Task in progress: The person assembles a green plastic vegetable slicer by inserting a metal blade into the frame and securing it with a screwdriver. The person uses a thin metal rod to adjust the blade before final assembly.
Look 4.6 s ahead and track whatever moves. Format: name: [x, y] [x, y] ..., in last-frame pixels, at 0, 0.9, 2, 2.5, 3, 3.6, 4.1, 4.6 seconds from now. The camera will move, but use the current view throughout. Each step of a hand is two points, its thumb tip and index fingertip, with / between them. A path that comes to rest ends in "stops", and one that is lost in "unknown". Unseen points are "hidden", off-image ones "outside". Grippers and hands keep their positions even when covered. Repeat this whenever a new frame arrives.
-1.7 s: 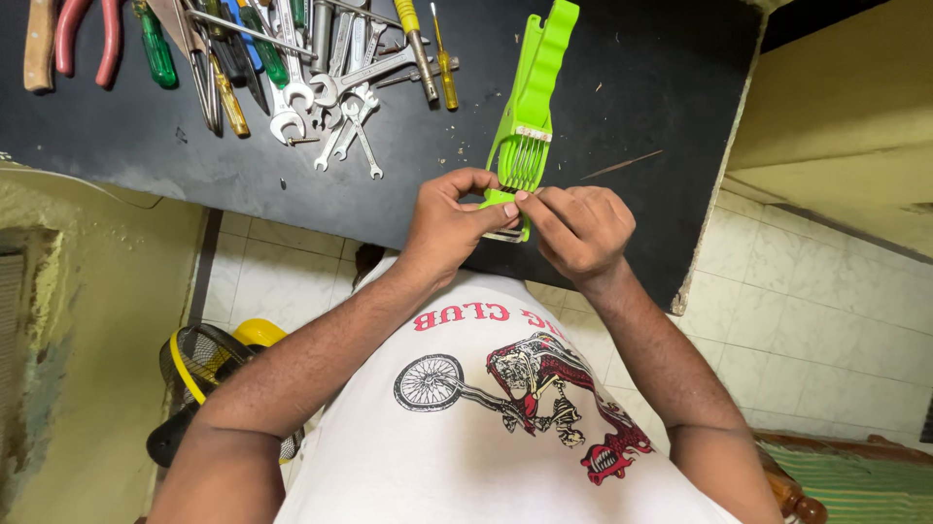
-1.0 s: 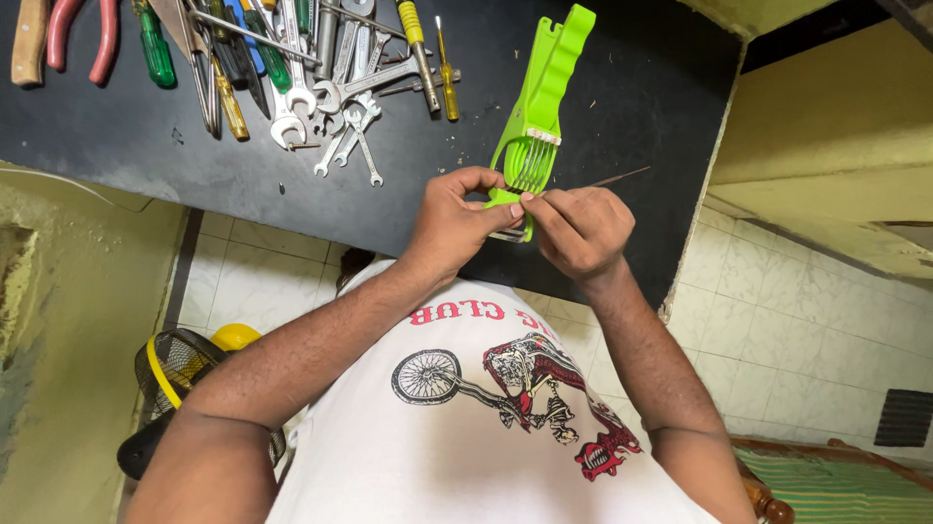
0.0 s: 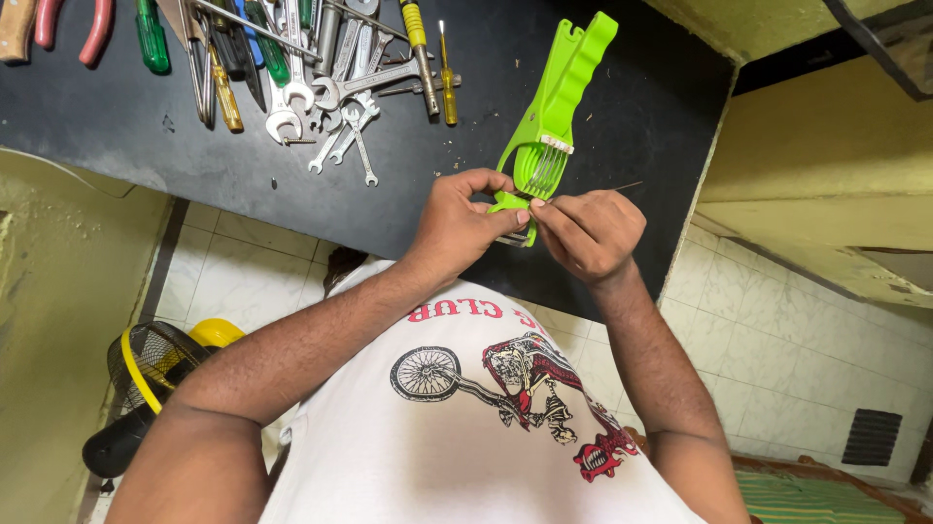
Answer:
green plastic vegetable slicer: [548, 134] [553, 136] [549, 138] [557, 141] [542, 142] [469, 156] [331, 135] [384, 121]
yellow tester screwdriver: [446, 82] [446, 82] [446, 82] [446, 82] [446, 82] [446, 82] [446, 82] [513, 100]
left hand: [524, 214]/[518, 194] [523, 217]/[518, 197] [520, 219]/[516, 197] [523, 223]/[521, 201] [514, 225]/[510, 206] [455, 230]/[449, 211] [356, 220]/[346, 199] [382, 214]/[378, 192]
right hand: [535, 206]/[538, 203] [532, 215]/[538, 209] [564, 224]/[557, 213] [555, 235]/[548, 215] [598, 226]/[596, 211] [571, 225]/[574, 209] [474, 119]/[492, 84] [532, 111]/[533, 99]

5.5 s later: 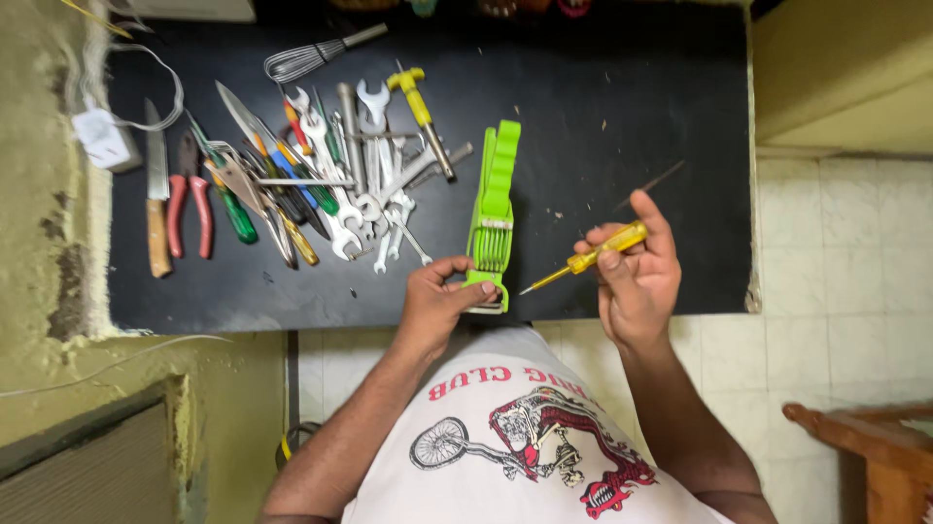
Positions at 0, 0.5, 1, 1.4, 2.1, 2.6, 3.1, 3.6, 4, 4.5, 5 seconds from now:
green plastic vegetable slicer: [494, 217] [495, 218] [508, 216] [511, 217] [511, 219] [512, 218] [514, 217] [514, 217] [513, 213] [506, 208] [502, 208]
yellow tester screwdriver: [589, 258] [575, 258] [574, 271] [548, 286] [539, 289] [537, 286] [535, 285] [533, 288] [528, 289] [530, 300] [528, 290]
left hand: [487, 286]/[483, 271] [491, 284]/[488, 268] [498, 291]/[494, 271] [500, 294]/[496, 275] [501, 293]/[496, 276] [503, 292]/[498, 273] [506, 291]/[499, 273] [506, 291]/[501, 275] [504, 289]/[499, 272] [502, 286]/[496, 268] [497, 283]/[491, 265]
right hand: [603, 251]/[635, 197] [583, 260]/[619, 200] [575, 280]/[624, 248] [550, 297]/[579, 277] [535, 299]/[557, 287] [544, 296]/[558, 280] [527, 294]/[553, 284] [539, 300]/[549, 294] [531, 299]/[546, 291] [541, 312]/[545, 313] [528, 296]/[540, 297]

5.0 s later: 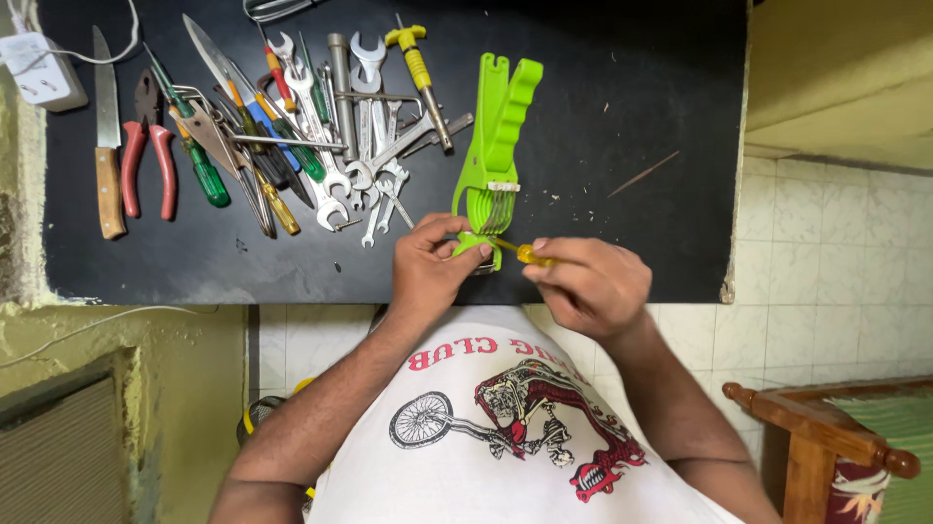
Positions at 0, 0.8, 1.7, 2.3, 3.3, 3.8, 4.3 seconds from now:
green plastic vegetable slicer: [493, 166] [485, 138] [482, 140] [482, 142] [492, 155] [500, 161] [484, 159]
yellow tester screwdriver: [529, 255] [531, 232] [524, 232] [533, 237] [524, 237] [537, 259] [567, 240]
left hand: [483, 247]/[477, 227] [474, 222]/[465, 202] [477, 225]/[470, 207] [477, 225]/[470, 207] [476, 230]/[470, 215] stops
right hand: [524, 261]/[539, 263] [541, 240]/[537, 219] [521, 244]/[531, 221] [529, 250]/[530, 225] [524, 228]/[503, 237] [532, 235]/[518, 245] [565, 252]/[554, 225]

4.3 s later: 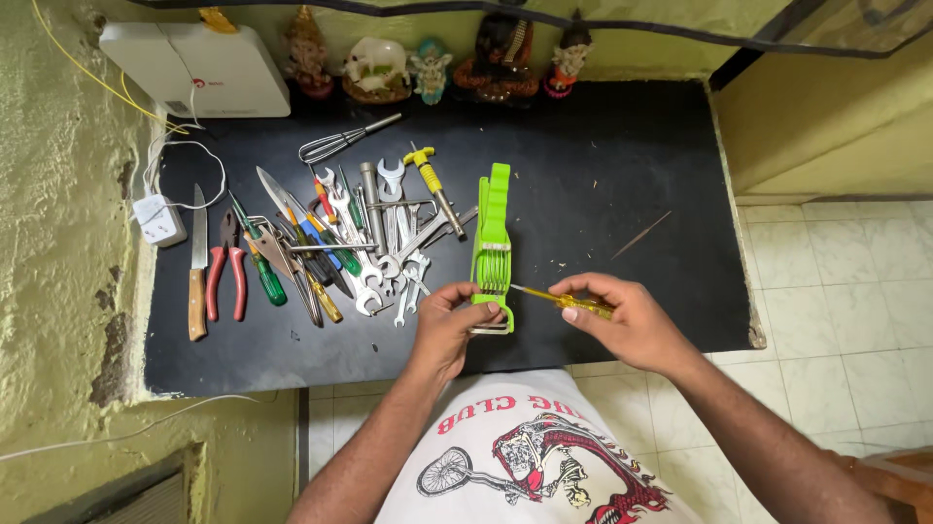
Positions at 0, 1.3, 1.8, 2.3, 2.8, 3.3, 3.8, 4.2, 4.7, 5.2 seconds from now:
green plastic vegetable slicer: [493, 245] [522, 244] [522, 245] [527, 251] [525, 249] [518, 246] [519, 239] [522, 245] [541, 257] [500, 261]
yellow tester screwdriver: [566, 301] [430, 300] [436, 299] [439, 300] [433, 300] [446, 284] [482, 287] [496, 296] [557, 307] [657, 289]
left hand: [493, 306]/[489, 292] [514, 328]/[505, 306] [512, 328]/[506, 306] [516, 331]/[506, 311] [519, 328]/[511, 311] [513, 324]/[507, 311] [507, 316]/[501, 303] [509, 319]/[502, 304] [514, 322]/[508, 306] [501, 321]/[493, 307]
right hand: [565, 312]/[553, 290] [577, 342]/[554, 332] [568, 339]/[551, 331] [565, 342]/[548, 337] [576, 331]/[551, 314] [588, 318]/[551, 301] [584, 344]/[564, 307] [568, 322]/[561, 328] [576, 335]/[537, 347] [630, 313]/[633, 299]

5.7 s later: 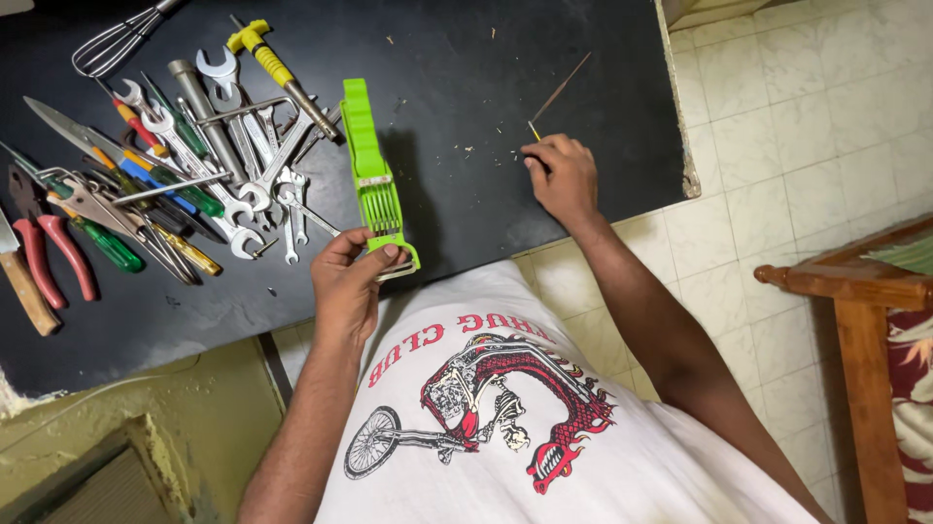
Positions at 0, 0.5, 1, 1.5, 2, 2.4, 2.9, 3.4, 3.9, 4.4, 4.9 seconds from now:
green plastic vegetable slicer: [372, 176] [368, 181] [402, 166] [416, 155] [421, 147] [415, 134] [403, 126] [417, 129] stops
left hand: [390, 247]/[381, 234] [395, 260]/[382, 243] [440, 279]/[415, 242] [452, 269]/[434, 234] [455, 261]/[437, 224] [447, 254]/[430, 215] [443, 251]/[423, 214] [449, 256]/[429, 216] [456, 255]/[436, 214] stops
right hand: [527, 160]/[526, 149] [491, 160]/[493, 158] [435, 266]/[425, 257] [443, 256]/[427, 252] [441, 261]/[428, 252] [446, 249]/[423, 243] [446, 252]/[422, 243] [458, 236]/[445, 237] [450, 243]/[438, 238] [449, 250]/[438, 243] [449, 257]/[439, 244]

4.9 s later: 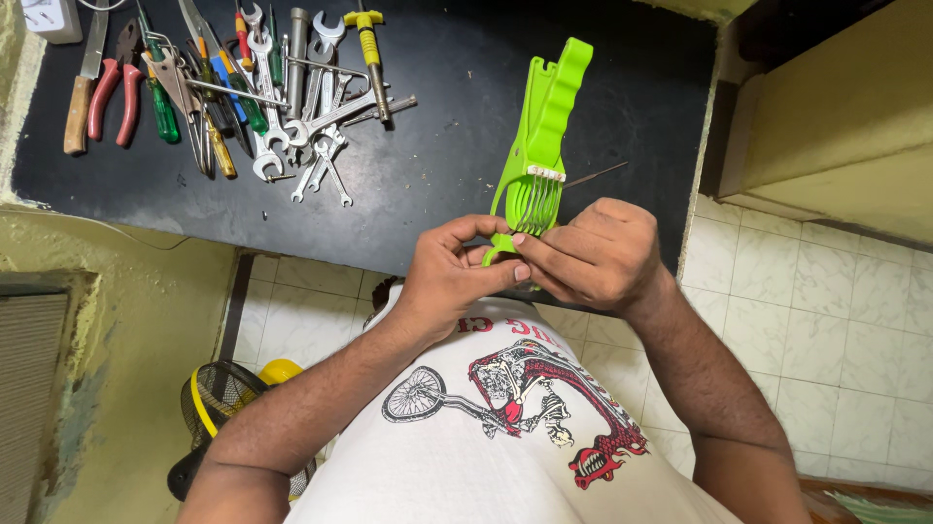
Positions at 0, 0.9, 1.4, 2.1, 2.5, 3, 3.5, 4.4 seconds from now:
green plastic vegetable slicer: [538, 160] [542, 162] [530, 160] [451, 173] [458, 170] [477, 161] [497, 160] [496, 154]
yellow tester screwdriver: [559, 213] [559, 213] [559, 213] [598, 226] [593, 253] [573, 239] [447, 168] [439, 138]
left hand: [516, 269]/[516, 231] [520, 270]/[517, 232] [510, 263]/[507, 228] [449, 259]/[439, 234] [441, 258]/[438, 229] [424, 246]/[432, 218] [436, 239]/[447, 212] [437, 232]/[448, 204]
right hand: [516, 258]/[517, 241] [528, 249]/[529, 240] [600, 209]/[603, 206] [589, 246]/[602, 229] [598, 267]/[606, 255] [637, 261]/[654, 228] [515, 236]/[541, 184] [492, 207]/[522, 159]

